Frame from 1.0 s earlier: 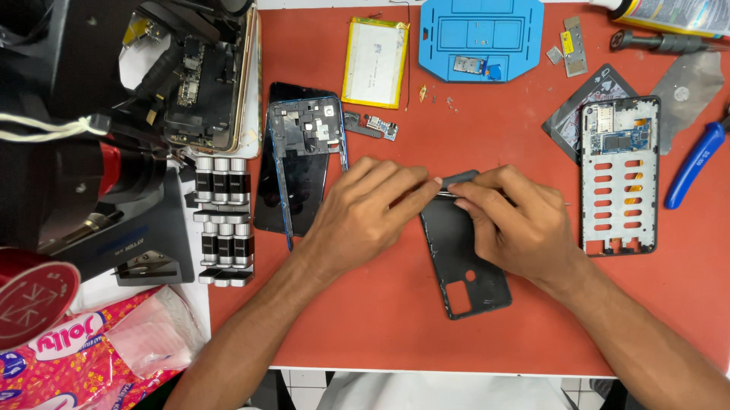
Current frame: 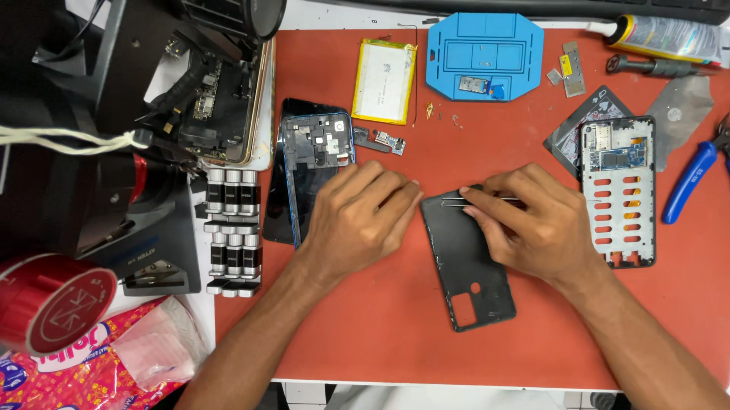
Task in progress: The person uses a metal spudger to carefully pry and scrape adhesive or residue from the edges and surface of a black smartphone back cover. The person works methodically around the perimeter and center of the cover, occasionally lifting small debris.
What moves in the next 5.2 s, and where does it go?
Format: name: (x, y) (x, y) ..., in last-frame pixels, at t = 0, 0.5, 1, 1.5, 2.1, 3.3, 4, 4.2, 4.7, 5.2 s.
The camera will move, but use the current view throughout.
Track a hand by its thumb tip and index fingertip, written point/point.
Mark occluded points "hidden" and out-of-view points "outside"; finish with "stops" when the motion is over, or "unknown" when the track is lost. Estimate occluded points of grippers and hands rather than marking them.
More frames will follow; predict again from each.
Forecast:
black smartphone back cover: (469, 261) (469, 259) (472, 258) (471, 259) (471, 259) (450, 263) stops
metal tweezers: (493, 202) (492, 205) (507, 185) (514, 184) (526, 182) (515, 205) (518, 206) (518, 206) (504, 201) (494, 204)
left hand: (416, 185)/(416, 192) (425, 196)/(429, 202) (441, 192)/(449, 197) (425, 172)/(429, 168) (423, 124)/(451, 114) (436, 222)/(419, 205) (458, 205)/(421, 197) (442, 177)/(417, 194) (420, 215)/(420, 200) (418, 215)/(425, 202)
right hand: (470, 196)/(467, 195) (471, 194)/(466, 202) (484, 172)/(486, 167) (491, 173)/(487, 165) (501, 167)/(494, 160) (481, 206)/(490, 192) (485, 213)/(496, 196) (483, 211)/(496, 192) (482, 196)/(481, 200) (471, 196)/(465, 205)

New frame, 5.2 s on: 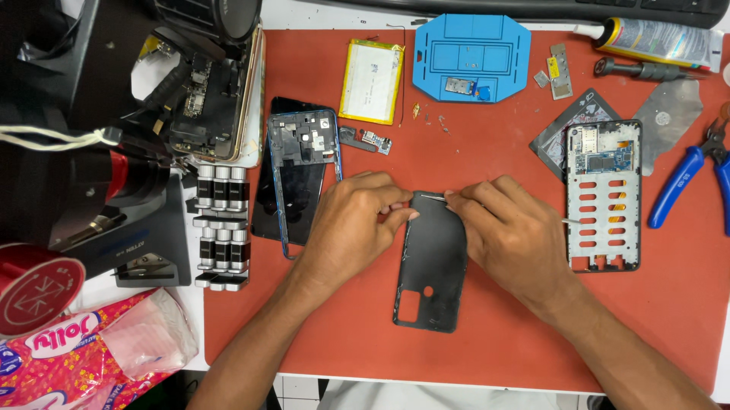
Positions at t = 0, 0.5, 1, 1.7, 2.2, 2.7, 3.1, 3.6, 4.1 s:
metal tweezers: (479, 205) (475, 207) (473, 206) (471, 214) (469, 212) (472, 212) (486, 204) (504, 191) (507, 180)
left hand: (405, 214)/(412, 202) (407, 212)/(412, 202) (407, 215)/(413, 203) (407, 213)/(413, 200) (406, 213)/(411, 199) (407, 200)/(420, 197) (410, 185)/(412, 187) (427, 129)/(438, 124) (425, 171)/(404, 175)
right hand: (457, 196)/(451, 205) (452, 193)/(446, 202) (450, 197)/(445, 206) (458, 211)/(444, 210) (453, 199)/(444, 204) (451, 201)/(445, 197) (463, 188)/(456, 188) (485, 174)/(478, 171) (491, 171)/(492, 165)

